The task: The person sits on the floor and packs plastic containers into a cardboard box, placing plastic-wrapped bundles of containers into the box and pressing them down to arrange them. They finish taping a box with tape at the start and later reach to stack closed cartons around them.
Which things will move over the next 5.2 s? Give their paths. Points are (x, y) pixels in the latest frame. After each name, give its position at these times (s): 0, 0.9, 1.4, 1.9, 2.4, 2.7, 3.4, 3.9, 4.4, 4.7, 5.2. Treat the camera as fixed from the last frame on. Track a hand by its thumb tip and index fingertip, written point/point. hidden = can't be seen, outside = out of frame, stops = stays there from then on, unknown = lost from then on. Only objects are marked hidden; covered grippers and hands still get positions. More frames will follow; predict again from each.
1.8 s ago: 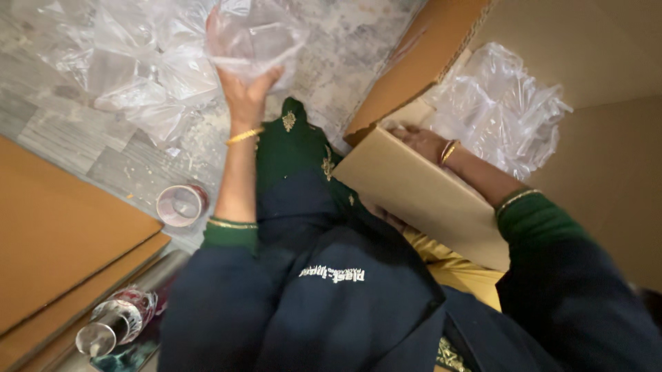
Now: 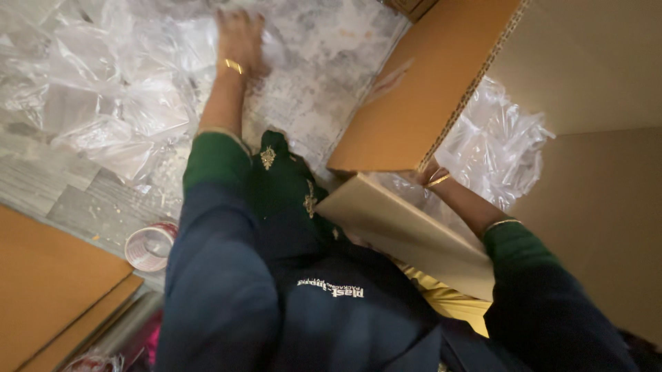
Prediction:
large open cardboard box: (507, 145) (507, 145) (507, 145) (507, 145) (507, 145) (507, 145) (532, 150) (548, 159) stops
plastic-wrapped clear container: (253, 46) (538, 160) (430, 135) (430, 125) (430, 125) (430, 125) (430, 125) (430, 125) (430, 125) (430, 125) hidden
plastic-wrapped clear container: (160, 103) (160, 103) (160, 103) (218, 72) (275, 107) (467, 285) (459, 76) (452, 77) stops
plastic-wrapped clear container: hidden (157, 110) (157, 110) (157, 110) (157, 110) (157, 110) (157, 110) (157, 110) (193, 118) (196, 128) (436, 211)
left hand: (278, 81)/(272, 15) (407, 300)/(411, 255) (236, 125)/(214, 108) (250, 104)/(226, 44) (287, 118)/(256, 66) (412, 337)/(413, 305) (424, 231)/(413, 208) (284, 152)/(267, 141) (226, 138)/(177, 88) (228, 138)/(174, 106) (400, 269)/(404, 173)
right hand: (382, 163)/(377, 140) (450, 158)/(507, 105) (396, 131)/(407, 106) (396, 183)/(404, 138) (425, 188)/(464, 124) (443, 260)/(467, 195) (413, 91)/(424, 65) (396, 168)/(400, 134) (411, 200)/(394, 179) (432, 148)/(430, 121) (396, 259)/(462, 222)

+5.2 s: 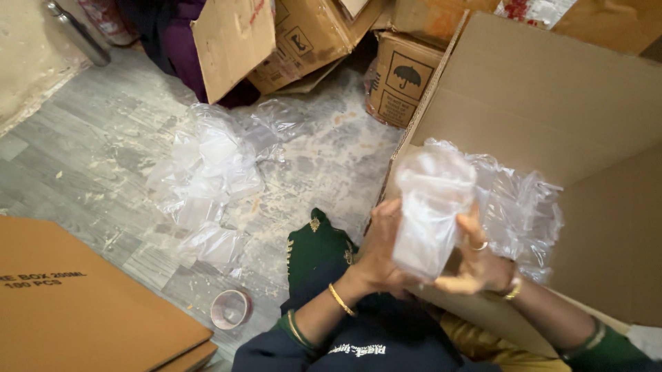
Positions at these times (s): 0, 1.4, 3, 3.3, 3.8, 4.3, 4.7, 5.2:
large open cardboard box: (522, 181) (503, 183) (508, 210) stops
plastic-wrapped clear container: hidden hidden (373, 182) (470, 175) (442, 238) (421, 220) (412, 218) (406, 189)
plastic-wrapped clear container: hidden hidden (282, 217) (288, 225) (295, 234) (281, 232) (271, 233) (247, 221)
left hand: (430, 287)/(412, 204) (445, 271)/(443, 254) (360, 221)/(349, 180) (323, 198)/(300, 173) (299, 256)/(297, 216) (291, 254)/(288, 227) (291, 249)/(288, 220) (271, 237)/(235, 212)
right hand: (428, 283)/(453, 220) (389, 242)/(385, 234) (408, 241)/(427, 192) (430, 216)/(469, 166) (395, 209)/(396, 192) (392, 217)/(394, 197) (389, 224)/(391, 196) (397, 231)/(397, 200)

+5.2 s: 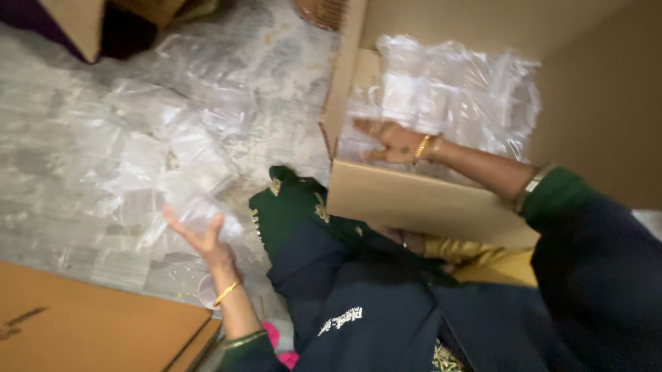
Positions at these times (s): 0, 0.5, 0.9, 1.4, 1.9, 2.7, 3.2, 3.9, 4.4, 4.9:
large open cardboard box: (481, 109) (481, 109) (467, 115) (453, 103) (451, 91) (456, 91) (456, 91) (456, 91) (457, 85) (429, 57)
plastic-wrapped clear container: (191, 207) (417, 110) (370, 69) (372, 73) (371, 79) (368, 79) (368, 79) (368, 79) (368, 79) hidden
plastic-wrapped clear container: (202, 155) (202, 155) (202, 155) (202, 155) (202, 155) (202, 155) (202, 149) (383, 163) (399, 67) hidden
left hand: (229, 211)/(178, 195) (405, 202)/(385, 152) (405, 186)/(391, 169) (407, 185)/(394, 170) (407, 180)/(394, 169) (196, 159)/(153, 153) (259, 165)/(216, 139) (407, 206)/(396, 161) (401, 173)/(396, 155) (404, 175)/(401, 162)
right hand: (364, 162)/(357, 124) (402, 171)/(420, 112) (372, 100)/(368, 40) (371, 105)/(369, 46) (351, 96)/(365, 62) (384, 164)/(361, 143) (388, 140)/(375, 121) (413, 223)/(403, 152) (396, 111)/(411, 53) unknown

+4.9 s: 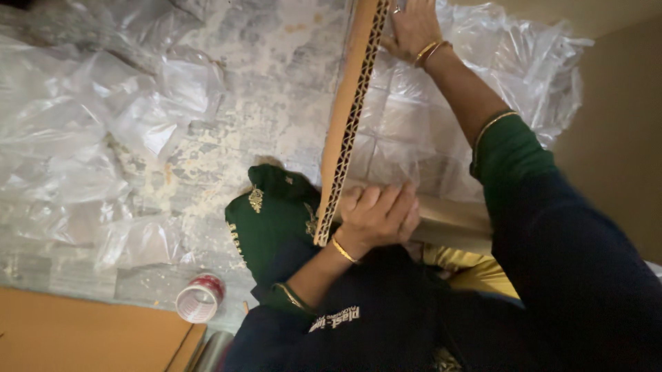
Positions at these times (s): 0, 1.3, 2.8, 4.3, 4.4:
large open cardboard box: (491, 114) (494, 133) (471, 107) (539, 118) (537, 123)
plastic-wrapped clear container: hidden hidden (592, 240) hidden outside
left hand: (412, 198)/(410, 181) (415, 190)/(409, 180) (345, 160)/(341, 161) (376, 165)/(368, 164) (380, 167)/(372, 164)

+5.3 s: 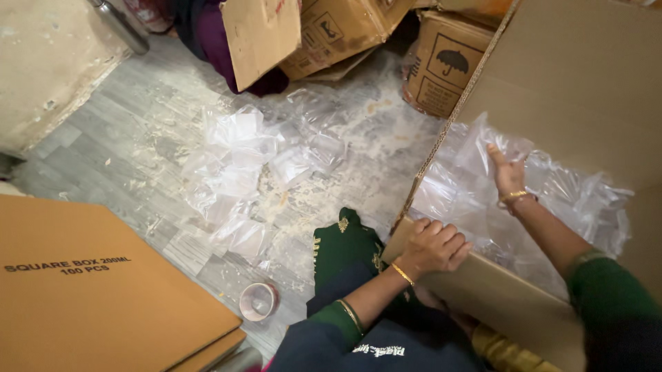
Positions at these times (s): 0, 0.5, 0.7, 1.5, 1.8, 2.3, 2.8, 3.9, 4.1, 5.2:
large open cardboard box: (538, 176) (536, 178) (542, 181) (578, 212) (555, 196) (559, 192) (629, 252) stops
plastic-wrapped clear container: (488, 155) (442, 201) (436, 201) (451, 215) stops
plastic-wrapped clear container: hidden hidden hidden hidden outside outside outside outside (642, 350) (577, 331)
left hand: (469, 242)/(456, 244) (470, 249)/(459, 244) (469, 248)/(457, 246) (444, 238)/(438, 238) (435, 232)/(431, 234) (440, 235)/(437, 236) outside (573, 337)/(624, 262) outside (574, 361)/(624, 312)
right hand: (486, 145)/(508, 143) (426, 201)/(453, 175) (414, 204)/(431, 173) outside outside outside outside outside outside outside

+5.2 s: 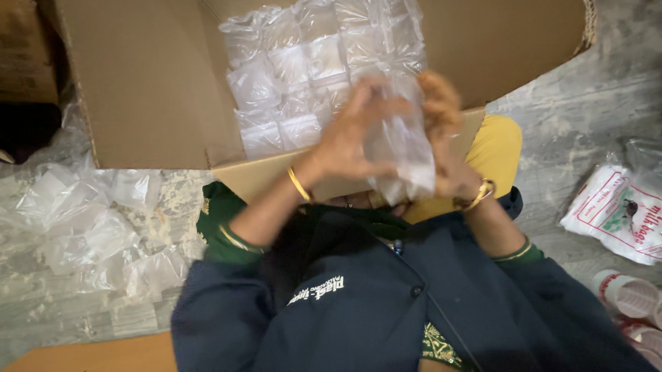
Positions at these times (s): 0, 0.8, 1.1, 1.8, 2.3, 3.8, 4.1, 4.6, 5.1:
large open cardboard box: (305, 77) (289, 60) (295, 28) (284, 18) (284, 18) (277, 28) (275, 21) (289, 21) (303, 26)
plastic-wrapped clear container: (398, 139) (330, 132) (328, 133) hidden hidden hidden (288, 126) stops
left hand: (397, 168)/(402, 104) (339, 155)/(354, 129) (328, 149)/(348, 128) (279, 57)/(270, 19) (308, 55)/(303, 18) (317, 88)/(307, 48) (135, 160)/(103, 158) (193, 196)/(159, 198) (169, 166)/(120, 170)
right hand: (405, 174)/(431, 107) (403, 125)/(410, 112) (391, 140)/(393, 131) unknown

